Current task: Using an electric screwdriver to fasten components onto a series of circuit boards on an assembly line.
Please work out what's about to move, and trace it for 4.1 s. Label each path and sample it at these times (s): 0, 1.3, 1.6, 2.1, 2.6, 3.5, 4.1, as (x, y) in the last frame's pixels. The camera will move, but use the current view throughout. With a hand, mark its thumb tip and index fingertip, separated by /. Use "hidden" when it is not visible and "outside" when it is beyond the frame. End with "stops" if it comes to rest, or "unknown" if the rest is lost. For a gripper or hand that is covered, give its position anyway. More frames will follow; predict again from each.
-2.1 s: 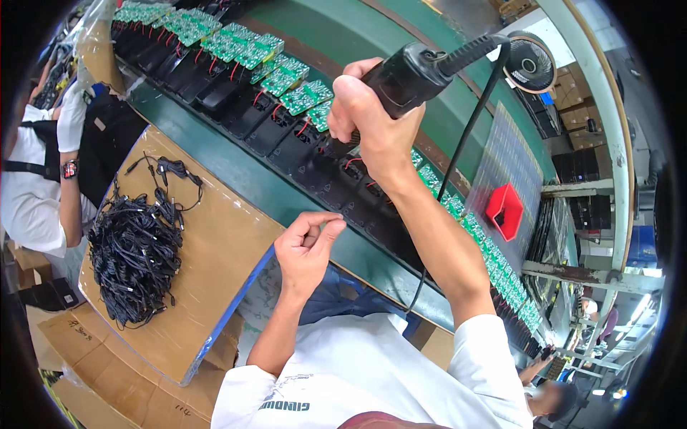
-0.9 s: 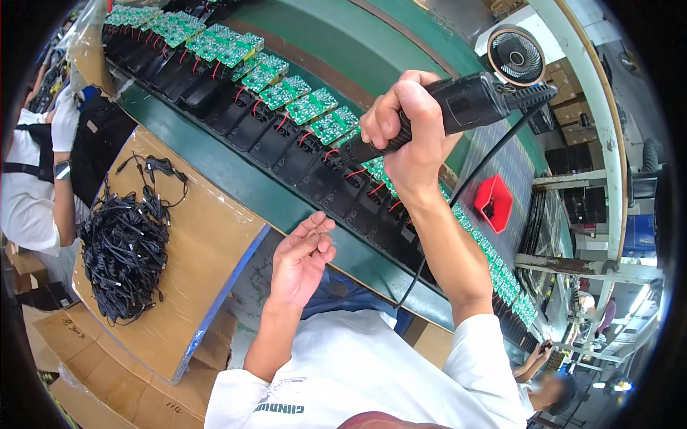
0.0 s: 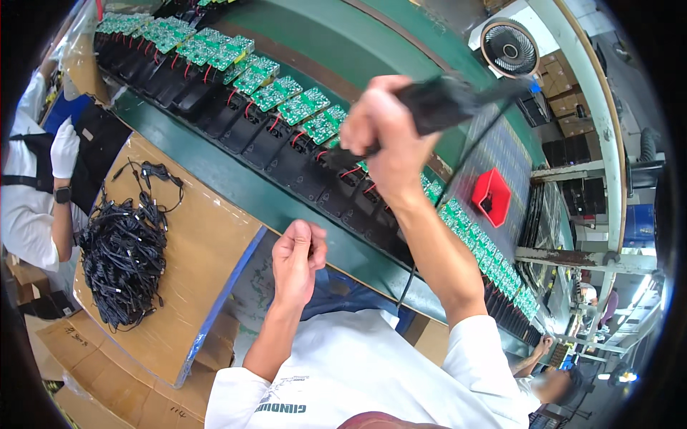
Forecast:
black electric screwdriver: (408, 116) (456, 149) (432, 142) (432, 140) (488, 199) (471, 175) (459, 171)
left hand: (307, 224)/(325, 234) (319, 231)/(332, 227) (319, 229)/(335, 235) (320, 233)/(335, 244) (366, 251)/(365, 246) (337, 252)/(349, 244) (342, 251)/(345, 248)
right hand: (374, 94)/(373, 95) (437, 122)/(431, 121) (404, 121)/(403, 124) (415, 117)/(412, 123) (502, 163)/(489, 161) (459, 148)/(453, 148) (440, 149)/(437, 154)

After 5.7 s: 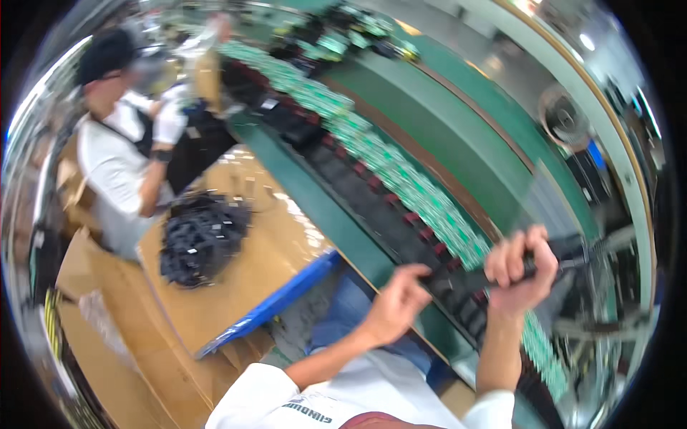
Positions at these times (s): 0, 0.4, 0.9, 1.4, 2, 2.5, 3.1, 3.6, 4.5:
black electric screwdriver: (515, 268) (511, 237) (491, 235) (519, 251) (532, 292) (530, 275) (510, 257) (528, 276) (544, 313)
left hand: (425, 293)/(429, 284) (397, 291)/(407, 284) (394, 281)/(403, 287) (421, 300)/(416, 302) (441, 319)/(438, 314) (412, 306)/(422, 297) (407, 302)/(418, 294) (418, 312)/(426, 319) (434, 322)/(437, 314)
right hand: (540, 239)/(534, 241) (503, 216)/(501, 215) (467, 219)/(468, 220) (519, 223)/(511, 220) (549, 271)/(542, 270) (535, 252)/(526, 252) (495, 238)/(494, 244) (524, 255)/(521, 256) (550, 289)/(543, 289)

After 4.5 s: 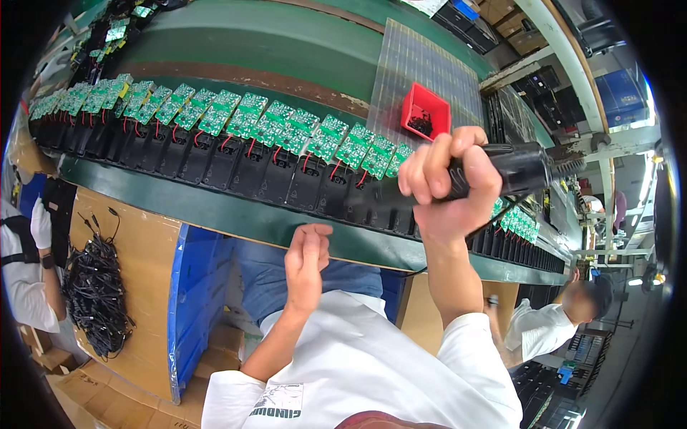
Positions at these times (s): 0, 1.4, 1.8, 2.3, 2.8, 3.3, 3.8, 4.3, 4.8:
black electric screwdriver: (464, 179) (475, 196) (481, 205) (450, 165) (443, 172) (494, 200) (488, 204) (493, 194) (470, 178)
left hand: (335, 242)/(335, 230) (367, 245)/(360, 242) (362, 249)/(362, 234) (340, 242)/(349, 229) (338, 241)/(351, 234) (362, 249)/(369, 245) (384, 255)/(384, 245) (365, 256)/(370, 239) (348, 252)/(366, 242)
right hand: (458, 143)/(444, 146) (499, 165)/(487, 166) (498, 175)/(487, 175) (435, 141)/(432, 142) (398, 149)/(404, 149) (504, 178)/(492, 175) (503, 179)/(493, 179) (494, 170)/(485, 169) (448, 160)/(447, 163)

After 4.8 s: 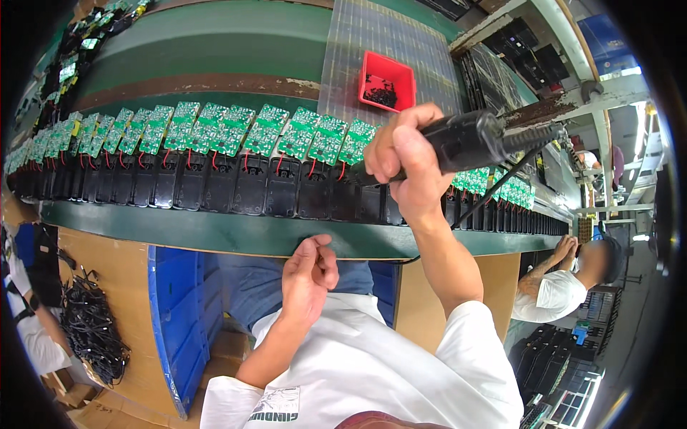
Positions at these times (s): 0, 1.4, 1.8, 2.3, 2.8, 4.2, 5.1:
black electric screwdriver: (435, 148) (482, 206) (496, 189) (461, 165) (478, 165) (483, 168) (364, 278)
left hand: (314, 250)/(332, 236) (377, 259)/(370, 259) (351, 253)/(354, 233) (338, 249)/(353, 242) (366, 256)/(370, 252) (361, 257)/(366, 246) (301, 295)/(323, 234)
right hand: (401, 130)/(402, 133) (499, 176)/(487, 178) (498, 162)/(488, 164) (435, 144)/(434, 149) (472, 137)/(464, 139) (476, 146)/(473, 153) (436, 286)/(377, 230)

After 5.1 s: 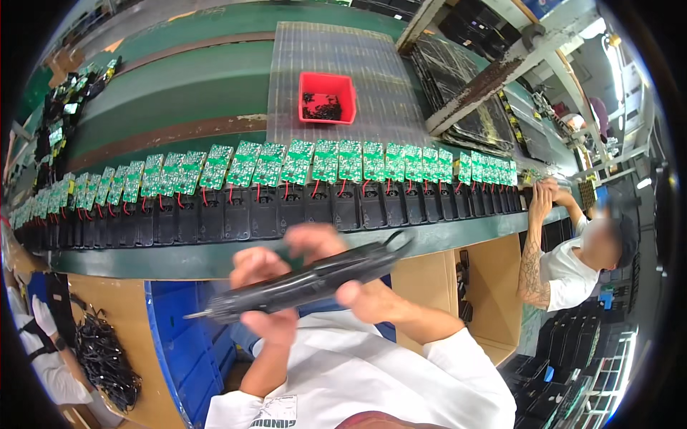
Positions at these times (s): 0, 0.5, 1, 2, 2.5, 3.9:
black electric screwdriver: (301, 285) (214, 282) (219, 278) (232, 265) (232, 268) (214, 282)
left hand: (247, 305)/(266, 251) (193, 273)/(213, 271) (204, 263)/(218, 263) (229, 253)/(232, 257) (231, 253)/(232, 258) (208, 271)/(221, 267)
right hand: (362, 284)/(311, 239) (307, 184)/(315, 132) (299, 187)/(302, 135) (69, 194)/(96, 168) (73, 201)/(94, 171) (239, 175)/(235, 139)

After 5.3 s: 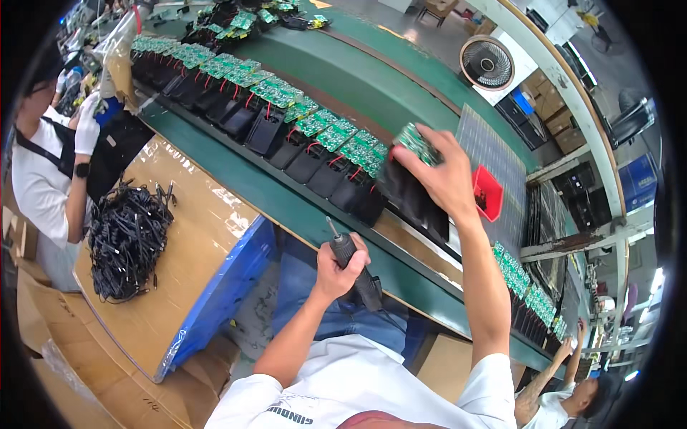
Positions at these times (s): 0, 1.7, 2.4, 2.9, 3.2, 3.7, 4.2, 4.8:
black electric screwdriver: (354, 268) (359, 264) (353, 267) (353, 266) (355, 269) (355, 269) (350, 268) (546, 371)
bunch of circuit boards with black housings: (413, 177) (330, 142) (323, 140) (323, 140) (323, 140) (323, 140) (323, 140) hidden
green circuit board with black housing: hidden hidden (372, 193) (377, 191) (385, 172) (365, 165) (359, 169) (359, 169)
left hand: (362, 254)/(364, 259) (369, 259)/(366, 263) (367, 260)/(362, 262) (363, 256)/(362, 260) (364, 259)/(367, 263) (365, 261)/(369, 263) (355, 251)/(359, 255) (484, 329)/(489, 314)
right hand: (401, 153)/(420, 132) (288, 116)/(301, 113) (387, 172)/(392, 145) (387, 181)/(402, 147) (393, 164)/(400, 134) (364, 155)/(375, 140) (408, 225)/(400, 191) (543, 357)/(562, 348)

